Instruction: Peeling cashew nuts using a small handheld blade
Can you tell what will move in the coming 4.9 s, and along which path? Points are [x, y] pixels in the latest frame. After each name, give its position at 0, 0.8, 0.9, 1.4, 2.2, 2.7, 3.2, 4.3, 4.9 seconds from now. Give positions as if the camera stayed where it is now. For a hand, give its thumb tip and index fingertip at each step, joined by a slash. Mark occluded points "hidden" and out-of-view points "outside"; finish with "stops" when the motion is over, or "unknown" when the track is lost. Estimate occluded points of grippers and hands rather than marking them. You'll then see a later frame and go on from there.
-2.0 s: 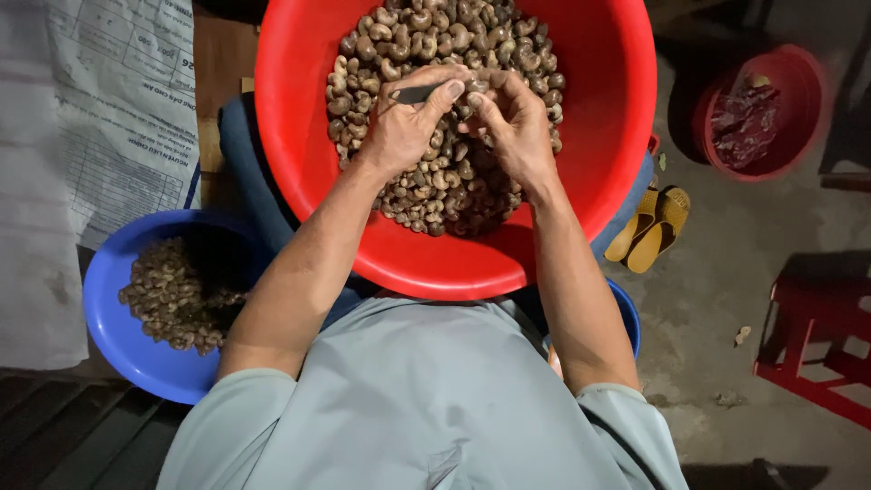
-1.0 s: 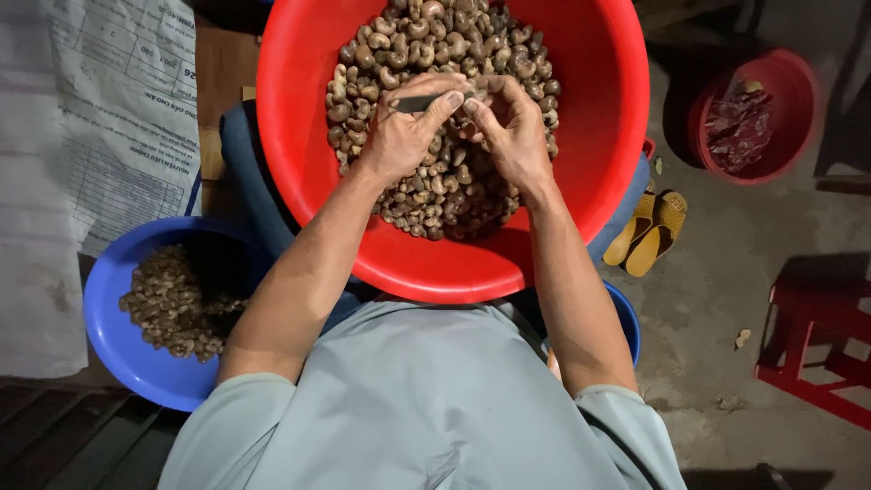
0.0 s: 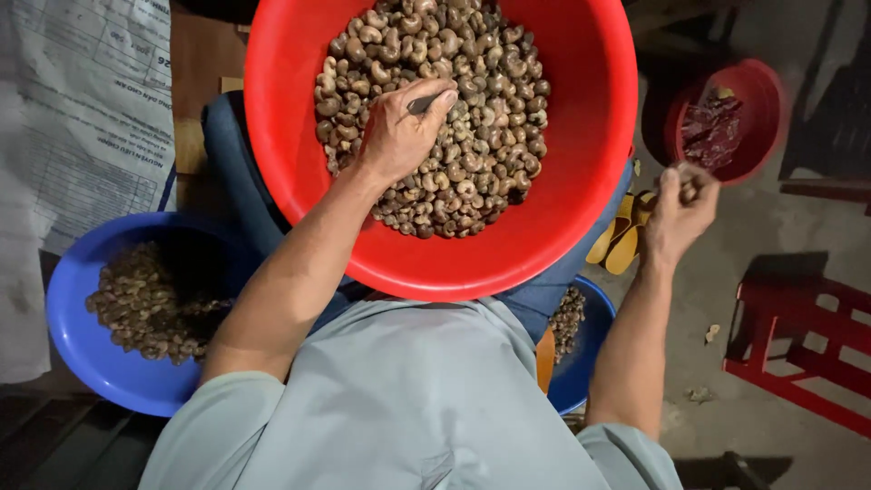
small dark peeling blade: [423, 103] [423, 104] [421, 105] [412, 99] [399, 89] stops
brown cashew nut: hidden hidden hidden [461, 90] [460, 87] [464, 89] [465, 87] [487, 91] hidden
left hand: [448, 97]/[452, 83] [443, 96]/[447, 84] [442, 97]/[445, 81] [442, 91]/[447, 74] [441, 83]/[453, 71] [448, 88]/[464, 78] [446, 88]/[458, 72] [440, 85]/[451, 74] [436, 82]/[444, 74]
right hand: [675, 173]/[680, 172] [486, 98]/[480, 73] [462, 101]/[470, 79] [460, 92]/[451, 80] [460, 104]/[456, 79] [459, 102]/[459, 73] [461, 102]/[458, 70] [475, 97]/[484, 76] [654, 181]/[674, 170]

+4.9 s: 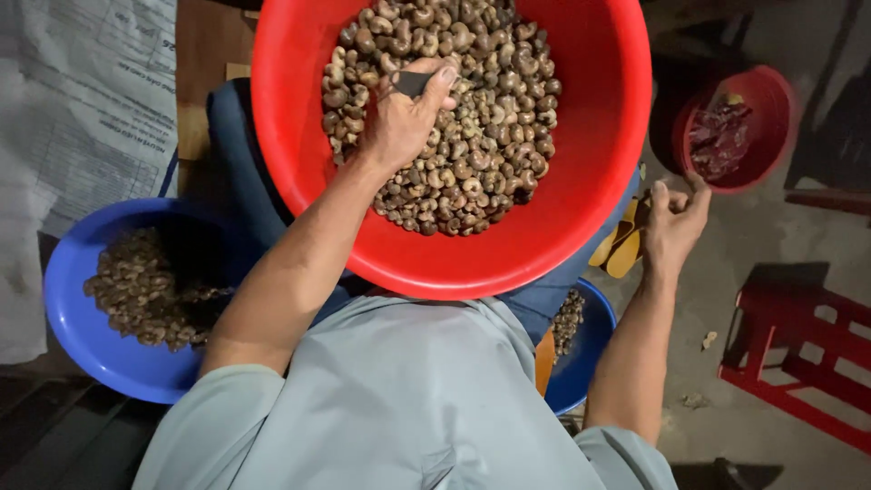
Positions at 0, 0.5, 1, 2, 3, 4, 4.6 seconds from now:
small dark peeling blade: [414, 83] [423, 91] [432, 95] [420, 91] [422, 94] [412, 82] [418, 86]
brown cashew nut: hidden hidden hidden [471, 92] [476, 91] [667, 137] hidden
left hand: [447, 75]/[456, 68] [448, 82]/[453, 75] [452, 90]/[455, 68] [460, 88]/[471, 71] [463, 92]/[475, 79] [449, 73]/[460, 63] [453, 81]/[457, 67]
right hand: [664, 184]/[684, 174] [511, 92]/[520, 68] [484, 91]/[497, 90] [464, 95]/[470, 83] [467, 90]/[488, 90] [657, 141]/[680, 144] [655, 139]/[665, 128]

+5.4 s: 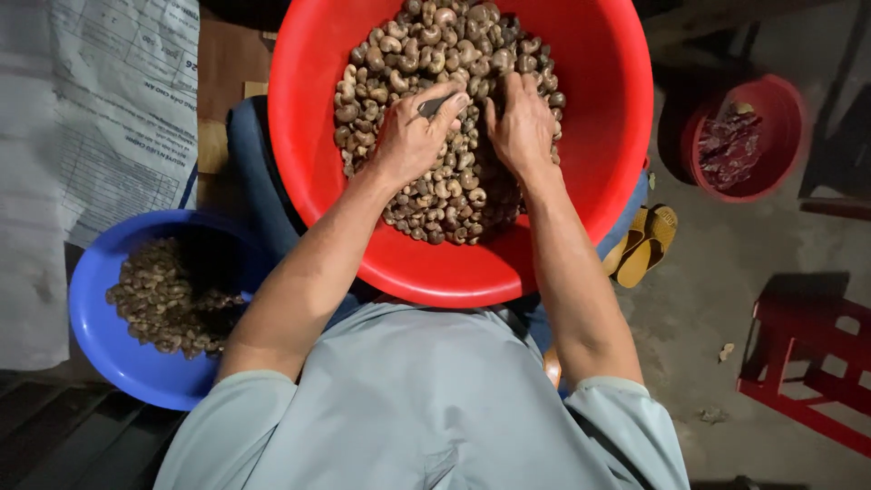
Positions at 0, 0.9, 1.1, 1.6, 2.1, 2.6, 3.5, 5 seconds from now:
small dark peeling blade: [433, 105] [422, 100] [423, 103] [422, 102] [419, 100] [417, 97] [431, 107] [419, 100]
brown cashew nut: hidden [481, 90] [481, 91] [478, 94] [481, 92] [625, 85] hidden hidden
left hand: [460, 103]/[462, 84] [462, 94]/[477, 82] [464, 98]/[479, 89] [463, 98]/[477, 85] [462, 95]/[476, 84] [451, 89]/[460, 80] [456, 102]/[459, 94] [460, 94]/[477, 83]
right hand: [489, 100]/[506, 83] [477, 101]/[470, 73] [478, 103]/[468, 73] [475, 104]/[467, 77] [476, 104]/[469, 90] [609, 98]/[625, 78] [526, 90]/[523, 65] [480, 104]/[481, 98]

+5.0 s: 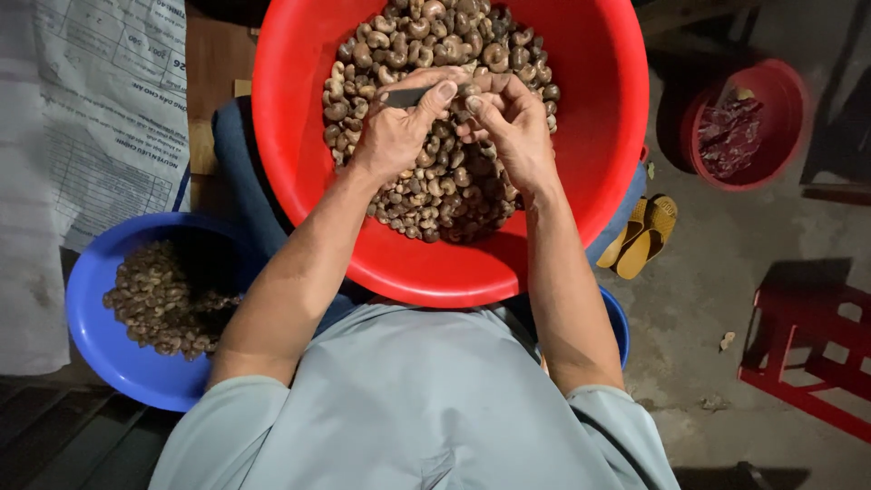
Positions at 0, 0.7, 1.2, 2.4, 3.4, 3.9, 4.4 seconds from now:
small dark peeling blade: [407, 97] [409, 100] [404, 99] [423, 106] [421, 107] [419, 106] [406, 97]
brown cashew nut: [468, 91] [471, 94] [511, 83] hidden hidden hidden hidden
brown cashew nut: hidden hidden hidden hidden [471, 96] [472, 95] [542, 89]
left hand: [448, 89]/[466, 77] [452, 95]/[469, 84] [439, 88]/[450, 72] [446, 98]/[450, 79] [458, 101]/[468, 90] [454, 100]/[464, 82] [439, 87]/[448, 71]
right hand: [470, 99]/[472, 92] [469, 99]/[469, 93] [511, 88]/[514, 76] [471, 91]/[489, 77] [464, 113]/[482, 66] [463, 116]/[483, 70] [535, 99]/[543, 84]

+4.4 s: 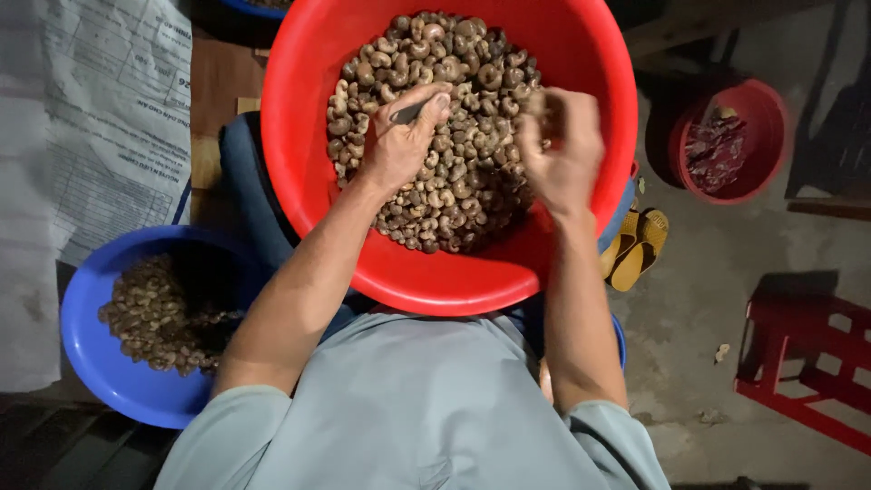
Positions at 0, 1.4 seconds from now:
small dark peeling blade: [408, 112] [427, 120]
right hand: [531, 114]/[539, 100] [465, 95]/[464, 92]

